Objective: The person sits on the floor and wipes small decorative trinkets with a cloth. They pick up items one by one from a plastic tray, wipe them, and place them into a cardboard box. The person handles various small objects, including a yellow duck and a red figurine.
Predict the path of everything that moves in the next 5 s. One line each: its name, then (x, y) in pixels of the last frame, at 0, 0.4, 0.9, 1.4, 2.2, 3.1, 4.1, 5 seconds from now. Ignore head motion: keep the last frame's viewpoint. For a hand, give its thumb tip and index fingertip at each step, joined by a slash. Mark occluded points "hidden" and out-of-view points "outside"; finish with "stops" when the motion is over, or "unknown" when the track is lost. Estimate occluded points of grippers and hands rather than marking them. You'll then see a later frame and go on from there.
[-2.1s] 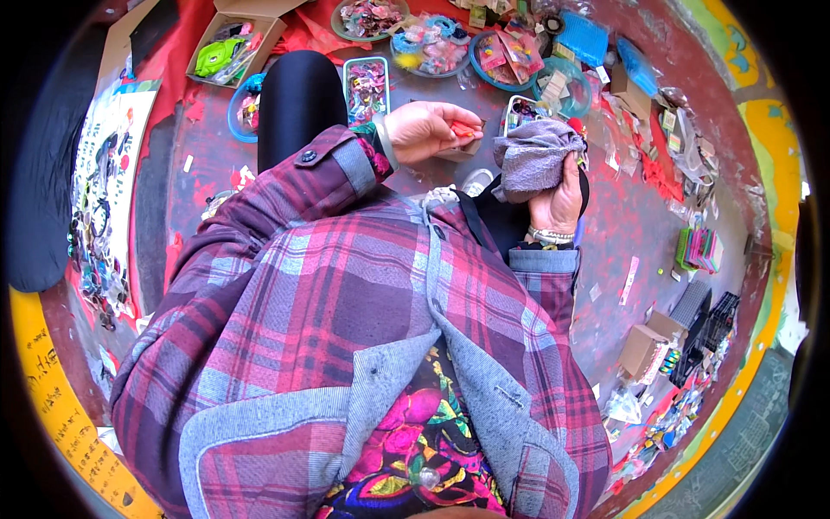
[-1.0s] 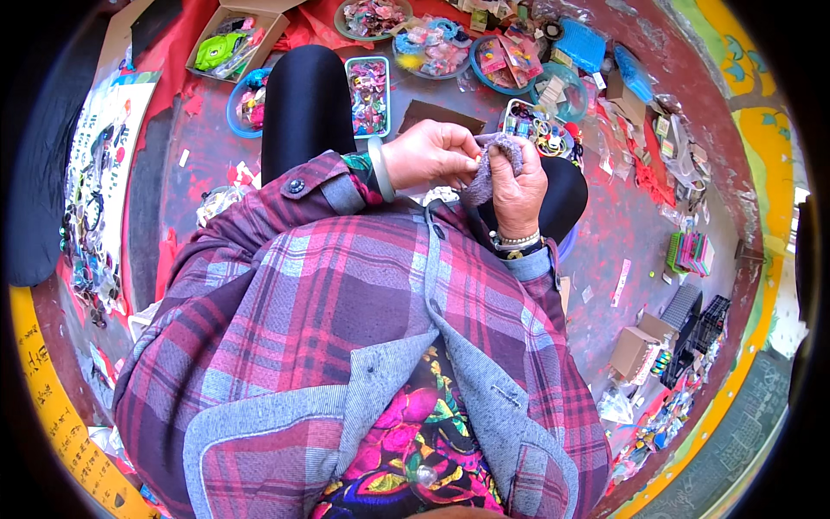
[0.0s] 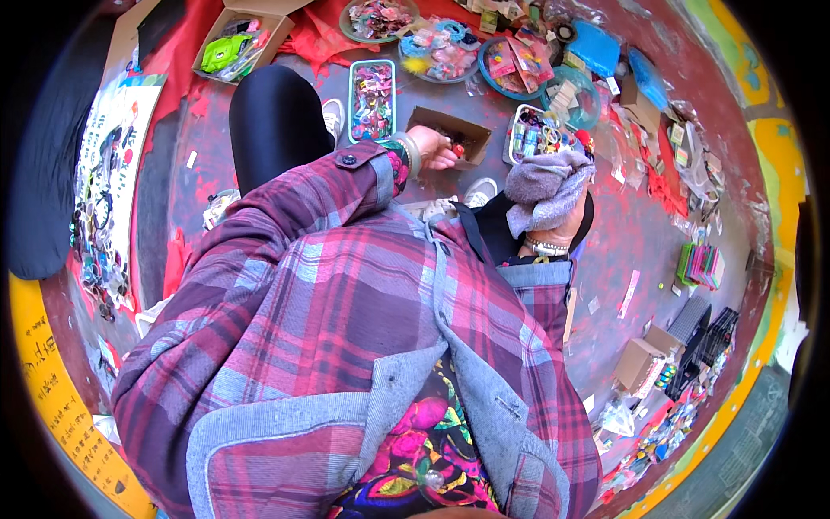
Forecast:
purple-grey cloth: (546, 189) (534, 183) (505, 175) (505, 177) (501, 179) (492, 170) (452, 200) (487, 207)
bunch of small hair clips: hidden hidden hidden hidden hidden (363, 90) (431, 153) (424, 171)
left hand: (451, 140)/(454, 149) (364, 95)/(370, 97) (374, 119)/(361, 113) (389, 116)/(367, 108) (370, 113)/(364, 111) (350, 82)/(362, 78) (430, 118)/(447, 127) (448, 139)/(461, 144)
right hand: (591, 179)/(575, 156) (573, 167)/(553, 147) (542, 155)/(518, 143) (534, 159)/(518, 154) (528, 159)/(513, 154) (521, 148)/(506, 142) (456, 179)/(460, 141) (498, 160)/(493, 153)

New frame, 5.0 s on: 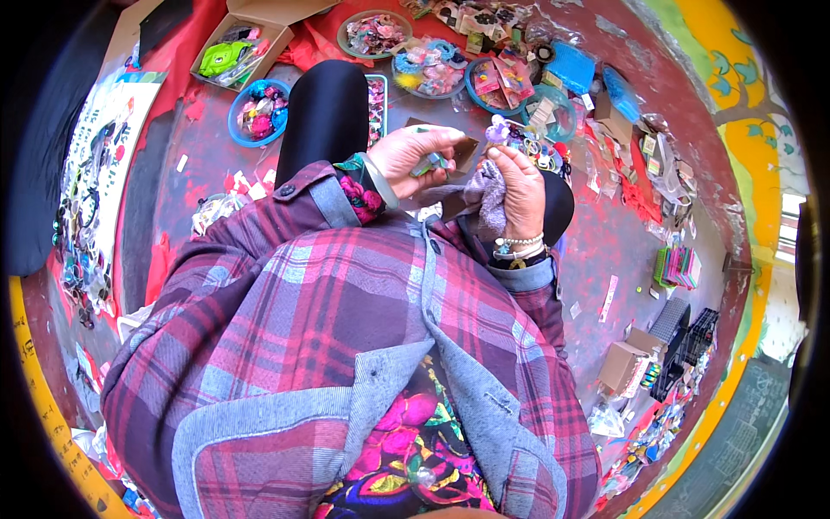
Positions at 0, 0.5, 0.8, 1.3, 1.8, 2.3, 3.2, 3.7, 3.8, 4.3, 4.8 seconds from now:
purple-grey cloth: (486, 195) (495, 185) (495, 171) (478, 181) (494, 186) (542, 202) (513, 205) (493, 208) (499, 209) (516, 180) (486, 167)
bunch of small hair clips: (429, 163) (432, 162) (446, 176) (446, 183) (439, 183) (429, 151) (442, 162) (436, 165) (437, 169) (439, 172) (438, 178)
purple and white trinket: (497, 130) (463, 126) (478, 149) (478, 156) (478, 163) hidden hidden hidden hidden hidden hidden
pink and green hair clip: hidden hidden hidden hidden hidden hidden (455, 160) (487, 157) (494, 155) (480, 149) (468, 141)
left hand: (452, 134)/(462, 140) (457, 135)/(466, 140) (467, 156)/(473, 159) (467, 167)/(471, 167) (458, 170)/(463, 170) (444, 135)/(444, 140) (463, 129)/(478, 156) (465, 133)/(476, 155) (472, 142)/(482, 155) (474, 150)/(477, 156) (471, 156)/(476, 164)
right hand: (495, 152)/(490, 147) (525, 149)/(505, 146) (515, 145)/(510, 120) (490, 145)/(483, 140) (522, 150)/(508, 146) (593, 182)/(579, 166) (476, 180)/(470, 164) (503, 166)/(498, 160) (513, 160)/(504, 161) (546, 154)/(535, 144) (478, 157)/(485, 136)

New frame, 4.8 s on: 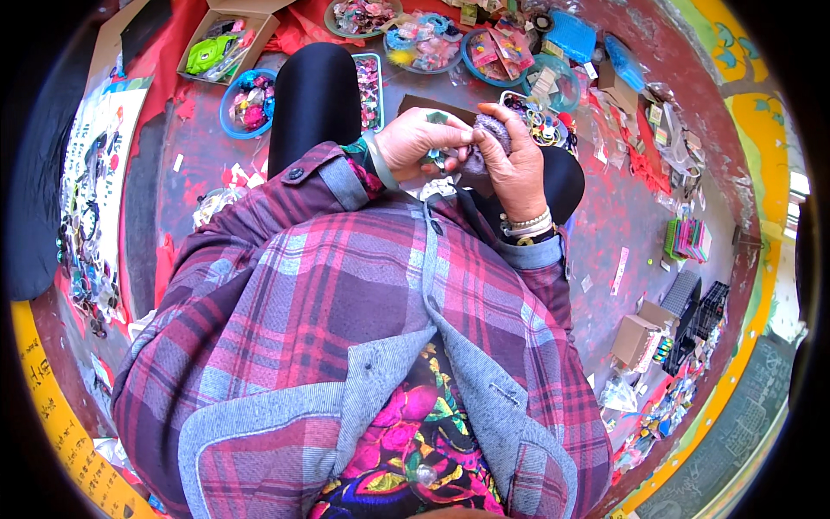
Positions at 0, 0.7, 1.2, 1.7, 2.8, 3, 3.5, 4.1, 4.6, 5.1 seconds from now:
purple-grey cloth: (486, 144) (532, 167) (517, 180) (492, 185) (525, 170) (529, 147) (489, 158) (500, 142) (496, 141) (510, 139)
bunch of small hair clips: (436, 158) (432, 127) (436, 141) (435, 160) (437, 157) (439, 160) hidden hidden hidden (432, 82)
pale blue bow hair clip: hidden hidden hidden (462, 149) (488, 129) (483, 125) (477, 146) (391, 54) hidden hidden
left hand: (470, 134)/(475, 141) (450, 104)/(449, 113) (451, 88)/(465, 144) (467, 107)/(475, 163) (476, 139)/(478, 147) (474, 137)/(475, 140) (475, 151)/(482, 150) (391, 56)/(390, 59) (368, 9)/(372, 11) (439, 70)/(455, 63)
right hand: (477, 134)/(483, 111) (570, 141)/(554, 127) (534, 140)/(523, 132) (486, 143)/(483, 141) (557, 133)/(548, 126) (559, 132)/(559, 113) (493, 125)/(494, 118) (531, 114)/(526, 109) (522, 116)/(518, 110) (543, 144)/(533, 111)

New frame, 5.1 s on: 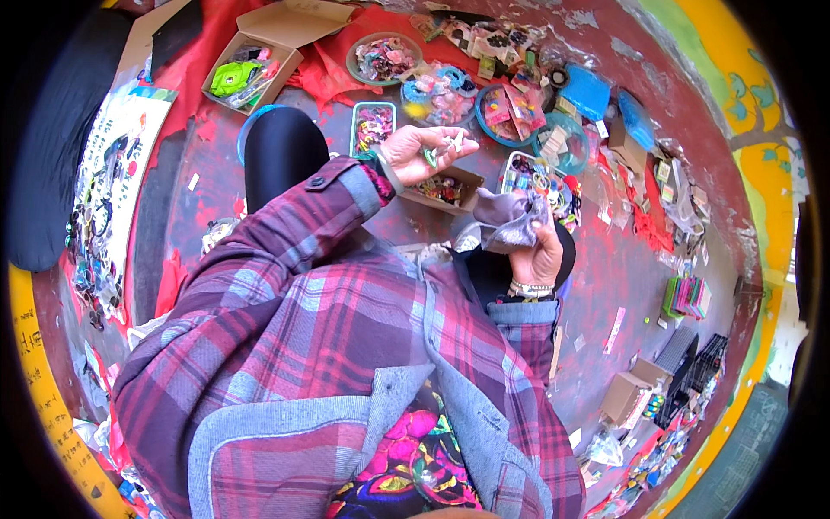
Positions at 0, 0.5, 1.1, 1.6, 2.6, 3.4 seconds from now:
purple-grey cloth: (507, 218) (506, 238) (487, 231) (476, 228) (488, 244) (470, 235)
bunch of small hair clips: (438, 153) (409, 213) (408, 226) (423, 235) (406, 246) (420, 247)
cream hair clip: (458, 140) (436, 195) (450, 206) (452, 223) (457, 222) (462, 210)
left hand: (446, 143)/(463, 134) (428, 187)/(438, 186) (436, 204)/(443, 205) (448, 219)/(452, 230) (449, 229)/(449, 236) (456, 217)/(451, 235)
right hand: (538, 226)/(533, 189) (539, 235)/(532, 208) (516, 235)/(522, 200) (462, 232)/(480, 203) (503, 219)/(512, 206) (464, 220)/(473, 203)

